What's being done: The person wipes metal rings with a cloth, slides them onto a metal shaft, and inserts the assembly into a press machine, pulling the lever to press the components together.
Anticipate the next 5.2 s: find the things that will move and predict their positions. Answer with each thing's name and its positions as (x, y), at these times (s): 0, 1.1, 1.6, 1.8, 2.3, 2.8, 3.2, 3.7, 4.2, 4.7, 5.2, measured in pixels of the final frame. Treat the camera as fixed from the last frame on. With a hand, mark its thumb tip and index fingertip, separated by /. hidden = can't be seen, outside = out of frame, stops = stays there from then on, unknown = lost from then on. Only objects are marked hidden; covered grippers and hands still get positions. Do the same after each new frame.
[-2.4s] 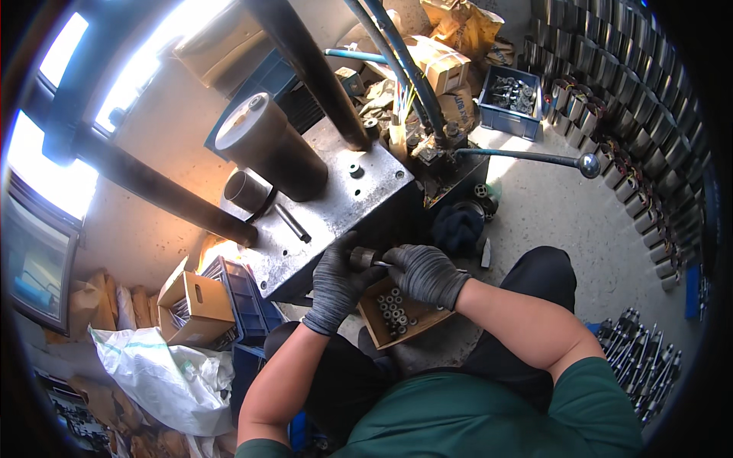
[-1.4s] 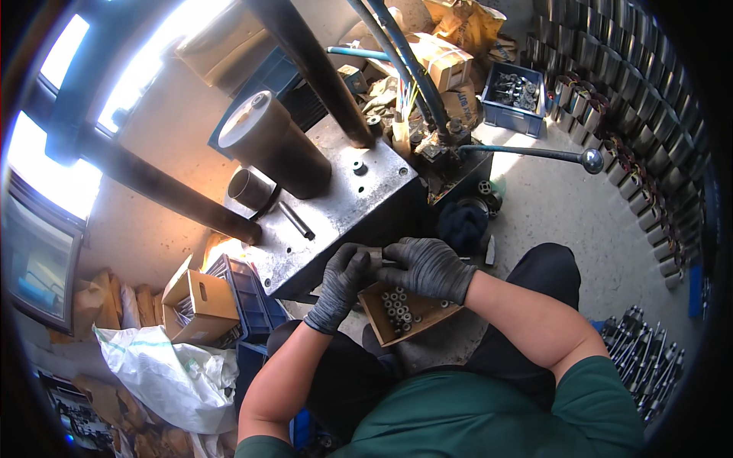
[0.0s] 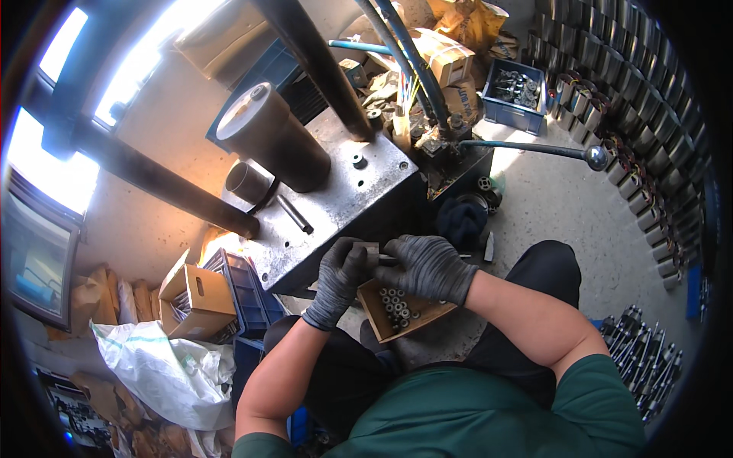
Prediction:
dark metal ring with holes: (362, 254) (308, 263) (253, 257) (254, 259) (258, 264) stops
shiny metal ring with holes: (372, 254) (400, 245) (390, 242) (388, 249) (385, 246) (374, 216) (304, 195) (323, 199) (370, 204) (422, 223) hidden
thin metal shaft: (387, 259) hidden hidden hidden hidden (396, 241) (359, 190) (355, 180) stops
dark blue cloth: (463, 221) (463, 221) (463, 221) (463, 221) (463, 221) (463, 221) (451, 221) (437, 221) (451, 217) (478, 205) (437, 222)
left hand: (363, 247)/(367, 247) (284, 240)/(322, 257) (275, 261)/(258, 248) (267, 261)/(252, 247) (354, 258)/(340, 237) (373, 229)/(358, 221) (311, 199)/(301, 205) (326, 198)/(314, 206) (377, 207)/(358, 205) (427, 230)/(411, 224) (450, 239)/(443, 222)
right hand: (378, 273)/(394, 256) (415, 246)/(390, 264) (397, 245)/(389, 249) (392, 253)/(389, 258) (392, 245)/(387, 252) (408, 255)/(399, 250) (370, 210)/(360, 208) (423, 206)/(411, 198) (449, 208)/(447, 202) (498, 195)/(491, 186) (444, 231)/(446, 217)

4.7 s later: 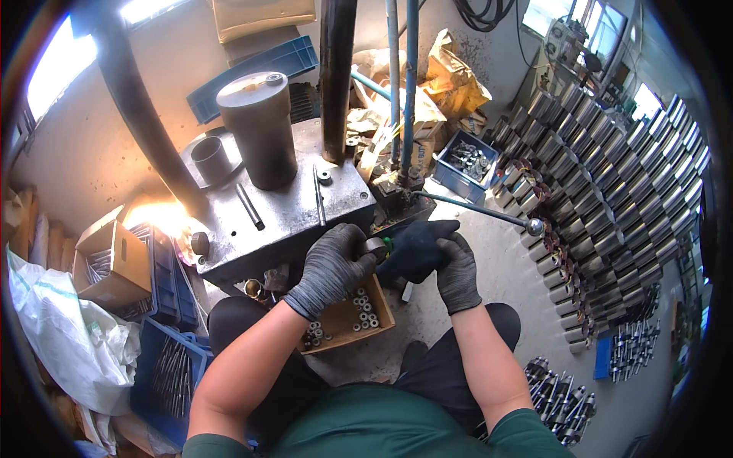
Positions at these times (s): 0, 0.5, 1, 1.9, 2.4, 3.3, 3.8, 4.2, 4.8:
shiny metal ring with holes: (376, 248) hidden hidden (402, 261) (419, 248) hidden hidden hidden hidden
dark blue cloth: (416, 248) (376, 254) (383, 259) (398, 259) (403, 253) hidden hidden hidden hidden
left hand: (380, 255)/(364, 247) (391, 269)/(389, 253) (400, 273)/(397, 254) (394, 264)/(390, 246) (368, 247)/(368, 249) (365, 251)/(375, 244) (371, 261)/(375, 251) (377, 271)/(381, 262) (388, 288)/(397, 289)
right hand: (442, 242)/(437, 234) (386, 261)/(389, 251) (393, 261)/(390, 253) (423, 242)/(400, 236) (438, 234)/(420, 233) (393, 251)/(428, 246) (391, 259)/(405, 249) (415, 264)/(423, 257) (383, 278)/(391, 264)

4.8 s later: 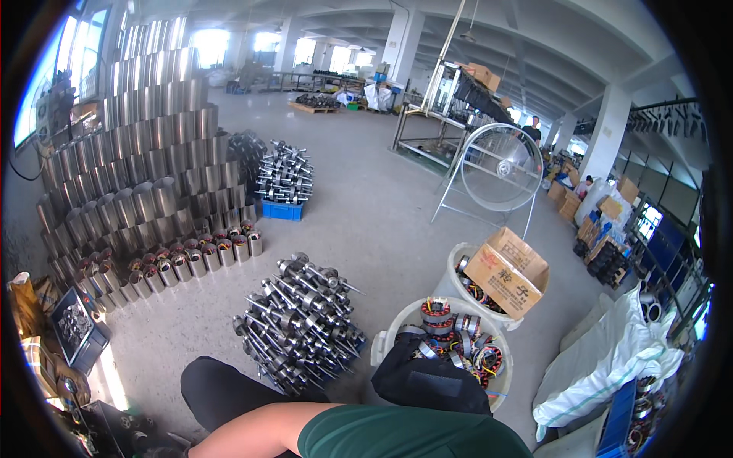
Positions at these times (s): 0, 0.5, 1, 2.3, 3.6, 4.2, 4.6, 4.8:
right hand: outside outside (136, 440)/(131, 439) outside outside outside outside outside

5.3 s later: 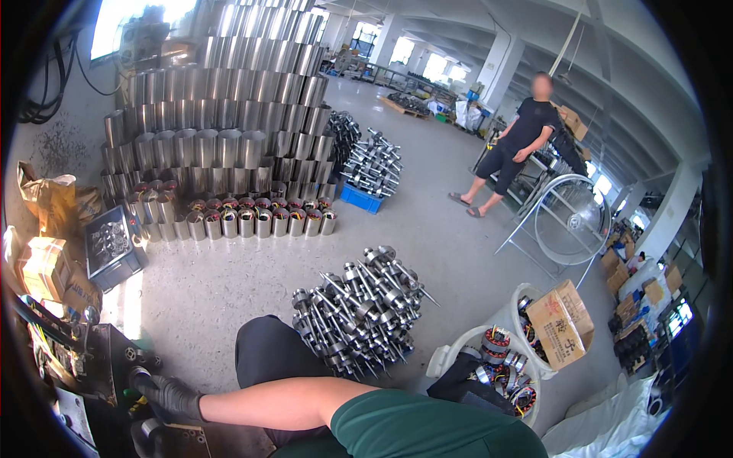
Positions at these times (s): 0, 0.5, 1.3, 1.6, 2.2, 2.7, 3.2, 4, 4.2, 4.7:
shiny metal ring with holes: (149, 427) (152, 419) (140, 410) (151, 423) (151, 425) (157, 416) (163, 413) (152, 407) hidden hidden
left hand: (161, 433)/(147, 417) (164, 422)/(151, 408) (151, 419)/(145, 408) (162, 425)/(149, 411) (162, 424)/(155, 416) (167, 418)/(147, 412) (173, 414)/(154, 409) (164, 416)/(148, 406) (160, 424)/(149, 419) (130, 433)/(132, 420)
right hand: (136, 383)/(135, 389) (143, 392)/(138, 384) (149, 389)/(144, 381) (139, 378)/(138, 382) (147, 398)/(140, 391) (143, 373)/(133, 369) (154, 401)/(149, 390) (146, 388)/(132, 366) (150, 419)/(137, 400) (149, 393)/(138, 385)

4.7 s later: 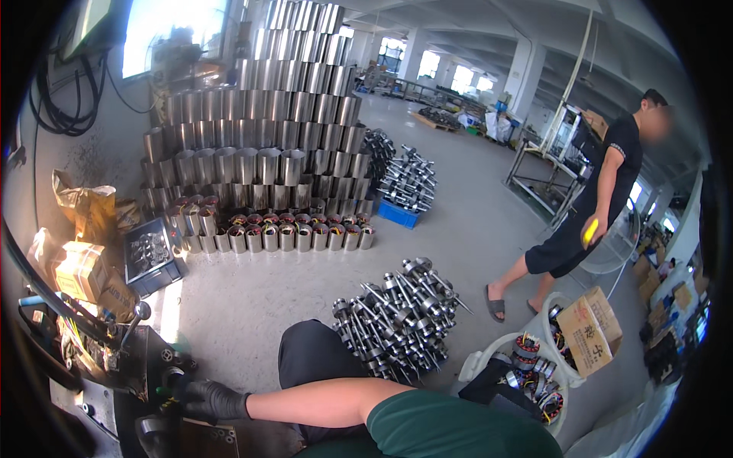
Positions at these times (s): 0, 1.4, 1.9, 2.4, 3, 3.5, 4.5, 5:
dark blue cloth: (180, 395) (195, 387) hidden hidden hidden (221, 338) (244, 333) (251, 333)
left hand: (162, 427)/(164, 416) (190, 425)/(177, 413) (193, 427)/(185, 414) (211, 427)/(207, 412) (221, 424)/(226, 414) (221, 423)/(232, 417) (216, 421)/(230, 420) (218, 433)/(231, 433)
right hand: (183, 394)/(172, 387) (176, 422)/(185, 427) (182, 410)/(191, 408) (213, 440)/(193, 411) (216, 420)/(216, 414) (224, 318)/(219, 305) (224, 311)/(224, 307) (232, 310)/(221, 311)

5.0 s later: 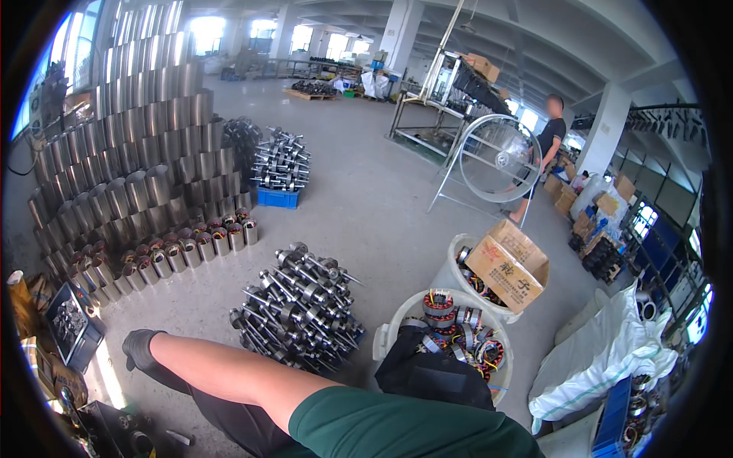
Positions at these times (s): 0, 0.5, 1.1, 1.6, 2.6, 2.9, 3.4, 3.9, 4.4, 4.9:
dark blue cloth: (168, 377) (170, 392) (161, 377) (166, 389) (164, 390) (165, 391) (162, 394) (165, 394) (155, 401) (158, 397)
right hand: (142, 362)/(135, 366) (140, 368)/(131, 370) (130, 374)/(137, 367) (133, 375)/(131, 373) (137, 377)/(129, 377) (134, 374)/(128, 374) (132, 377)/(124, 379) (129, 380)/(126, 375) (136, 390)/(129, 391) (130, 364)/(116, 356)

